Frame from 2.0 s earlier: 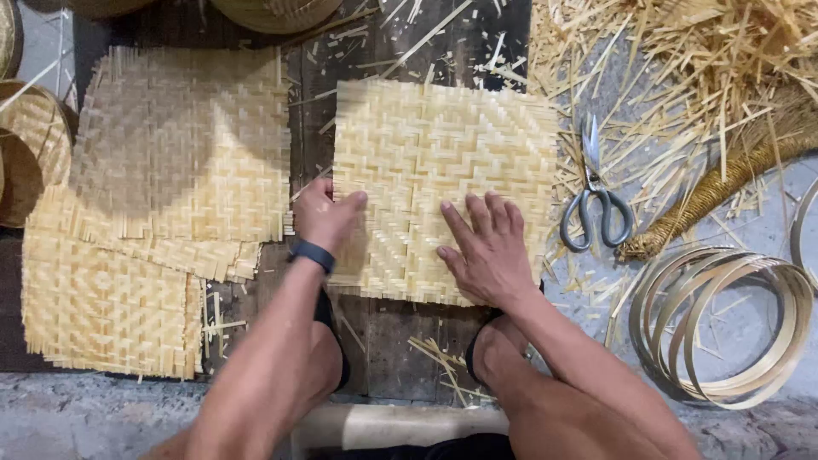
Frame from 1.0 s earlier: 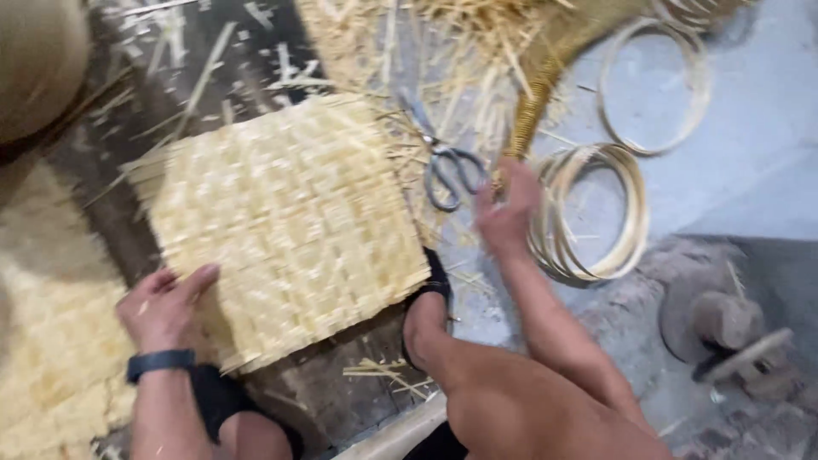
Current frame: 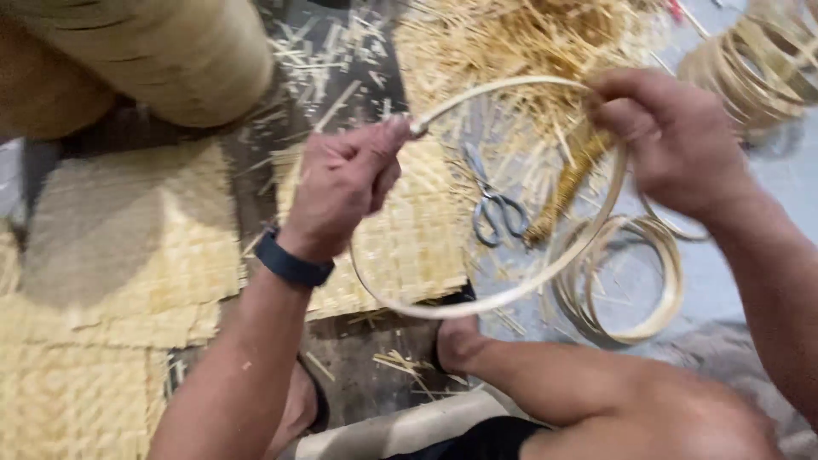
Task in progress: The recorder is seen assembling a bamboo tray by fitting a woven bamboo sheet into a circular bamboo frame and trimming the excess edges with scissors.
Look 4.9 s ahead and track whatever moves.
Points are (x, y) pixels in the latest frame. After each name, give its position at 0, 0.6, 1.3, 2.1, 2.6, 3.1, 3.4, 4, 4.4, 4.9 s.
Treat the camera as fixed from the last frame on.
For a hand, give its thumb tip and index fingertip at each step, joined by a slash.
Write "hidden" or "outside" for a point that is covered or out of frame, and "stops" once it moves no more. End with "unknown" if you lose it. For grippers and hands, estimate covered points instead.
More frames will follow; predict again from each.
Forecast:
woven bamboo sheet: (390, 230) (390, 230) (390, 230) (390, 230) (390, 230) (390, 230) (390, 230) (374, 215) (371, 231) (370, 243)
bamboo hoop: (486, 198) (485, 288) (387, 193) (362, 232) (361, 236) (365, 235) (364, 242) (368, 234) (373, 237) (371, 245)
left hand: (395, 125)/(419, 151) (310, 162)/(344, 237) (248, 151)/(280, 170) (290, 256)/(282, 249) (293, 256)/(286, 257) (298, 258)/(291, 259) (295, 257)/(288, 258) (350, 158)/(354, 157) (356, 164)/(350, 183) (347, 171)/(352, 177)
right hand: (615, 112)/(596, 96) (352, 199)/(410, 195) (496, 117)/(468, 125) (428, 216)/(431, 204) (428, 218)/(434, 212) (432, 220)/(435, 218) (435, 228)/(438, 224) (349, 307)/(342, 264) (364, 166)/(367, 178) (397, 173)/(404, 193)

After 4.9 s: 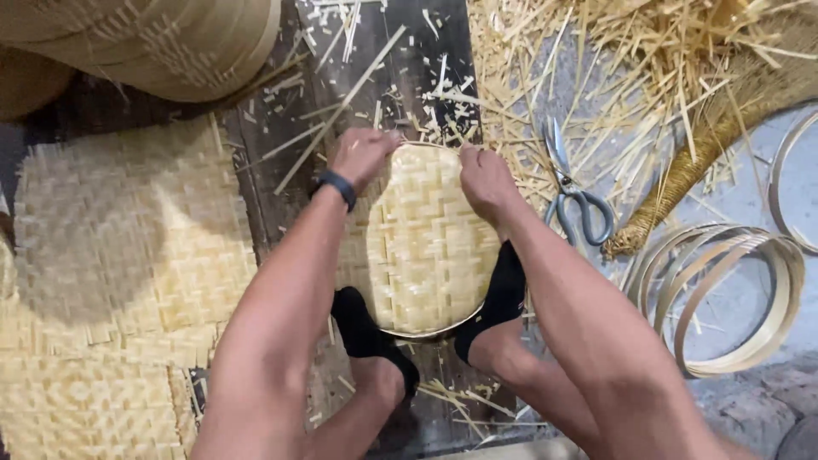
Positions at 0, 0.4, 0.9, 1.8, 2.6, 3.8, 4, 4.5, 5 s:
woven bamboo sheet: (422, 239) (407, 238) (392, 178) (424, 241) (408, 232) (403, 249) stops
bamboo hoop: (422, 239) (407, 238) (392, 181) (427, 241) (406, 234) (403, 249) stops
round wooden mold: hidden hidden hidden (429, 246) (408, 237) (404, 247) stops
metal scissors: (569, 189) (569, 189) (569, 189) (569, 189) (544, 237) (484, 201) (522, 215) (515, 206) (498, 200)
left hand: (398, 139)/(404, 144) (346, 164)/(342, 193) (231, 190)/(256, 203) (258, 222)/(331, 220) (460, 261)/(445, 206) (428, 301)/(456, 251) (453, 291)/(421, 232) (450, 302)/(431, 236) (428, 323)/(434, 250)
right hand: (468, 145)/(473, 169) (461, 144)/(465, 181) (632, 172)/(654, 190) (542, 210)/(500, 220) (530, 268)/(542, 255) (503, 222)/(528, 204) (525, 232)/(553, 222) (524, 225)/(540, 211) (496, 215)/(526, 192)

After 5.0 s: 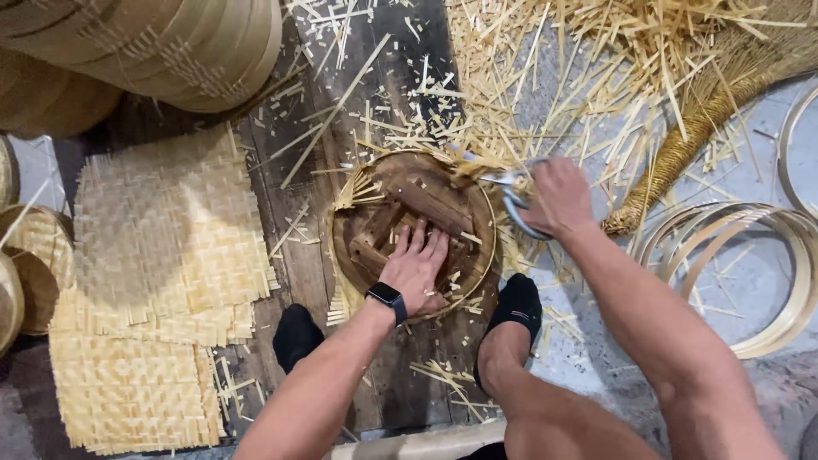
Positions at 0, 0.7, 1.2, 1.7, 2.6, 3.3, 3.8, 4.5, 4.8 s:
metal scissors: (509, 185) (514, 180) (506, 186) (516, 188) (509, 187) (502, 185) (491, 185) (537, 159) (573, 174)
left hand: (439, 302)/(441, 232) (433, 287)/(417, 226) (442, 272)/(425, 204) (424, 289)/(444, 223) (448, 280)/(422, 218) (416, 305)/(431, 239) (385, 298)/(424, 259) (388, 308)/(424, 263) (410, 175)/(409, 170)
right hand: (504, 198)/(534, 175) (522, 191)/(544, 189) (530, 195)/(543, 192) (525, 197)/(545, 185) (503, 196)/(514, 178) (516, 192)/(532, 192) (520, 189)/(527, 187) (536, 171)/(551, 163) (561, 213)/(604, 188)

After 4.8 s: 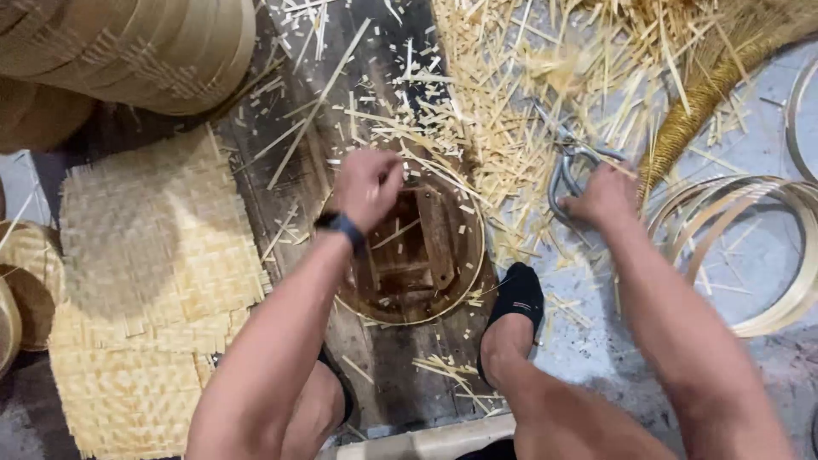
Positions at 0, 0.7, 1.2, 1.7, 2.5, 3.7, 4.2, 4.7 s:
woven bamboo sheet: (403, 243) (408, 244) (415, 237) (411, 229) (352, 176) (422, 116) hidden hidden
bamboo hoop: (403, 243) (408, 244) (415, 237) (411, 229) (352, 176) (422, 116) hidden hidden
round wooden mold: (404, 245) (406, 246) (414, 237) (411, 229) (503, 261) (406, 198) stops
metal scissors: (571, 160) (559, 173) stops
left hand: (401, 170)/(400, 165) (398, 149)/(393, 151) (337, 235)/(333, 236) (387, 304)/(373, 301) (293, 220)/(315, 214) (353, 217)/(367, 199) unknown
right hand: (563, 199)/(608, 171) (481, 231)/(483, 238) (497, 238)/(502, 227) (482, 266)/(489, 265) (547, 220)/(507, 211) (498, 267)/(492, 273) stops

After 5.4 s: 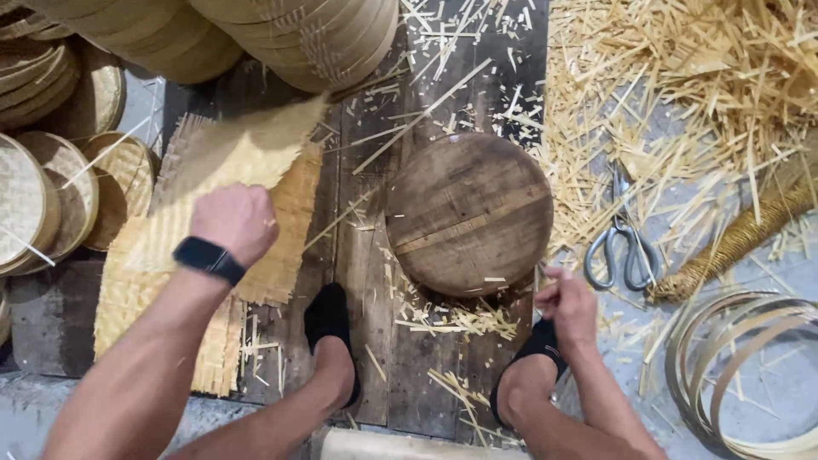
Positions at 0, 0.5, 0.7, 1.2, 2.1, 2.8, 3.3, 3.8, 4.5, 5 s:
woven bamboo sheet: (224, 179) (480, 220) (480, 211) (483, 213) (485, 218) (463, 209) (492, 219) stops
bamboo hoop: hidden hidden hidden hidden hidden outside (689, 377) outside (516, 183) (486, 180)
left hand: (265, 212)/(261, 215) (422, 328)/(440, 293) (410, 234)/(378, 216) (411, 225)/(396, 225) (414, 230)/(403, 226) (405, 228)/(362, 198) (602, 228)/(598, 257) (440, 213)/(454, 311) (345, 163)/(377, 179) (345, 166)/(375, 173)
right hand: (566, 272)/(543, 273) (565, 252)/(564, 250) (562, 252)/(563, 250) (474, 264)/(480, 225) (519, 271)/(536, 231) outside outside (464, 300)/(551, 294) (746, 176)/(675, 172) (642, 195)/(621, 182)

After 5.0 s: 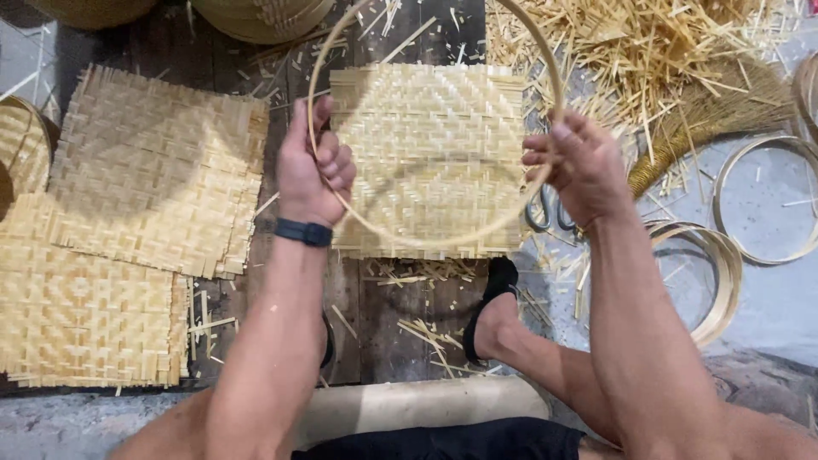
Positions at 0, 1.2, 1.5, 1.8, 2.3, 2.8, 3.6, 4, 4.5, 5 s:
woven bamboo sheet: (428, 160) (428, 160) (428, 160) (428, 160) (445, 141) (440, 156) (427, 161) (418, 165) (418, 165) (423, 143)
bamboo hoop: (435, 115) (430, 173) (428, 172) (428, 174) (438, 141) (444, 140) (428, 158) (417, 166) (417, 166) (422, 141)
left hand: (292, 106)/(324, 114) (346, 190)/(338, 177) (346, 194)/(338, 185) (345, 197)/(337, 188) (433, 87)/(430, 88) (434, 87)/(420, 108) (380, 109)/(367, 139) (328, 104)/(335, 118) (296, 143)/(305, 166) (287, 140)/(307, 139)
right hand: (561, 118)/(541, 115) (502, 178)/(506, 171) (501, 181)/(506, 178) (502, 187)/(509, 180) (398, 251)/(397, 209) (450, 95)/(451, 101) (478, 114)/(479, 145) (496, 129)/(500, 153) (541, 179)/(540, 190) (523, 157)/(501, 162)

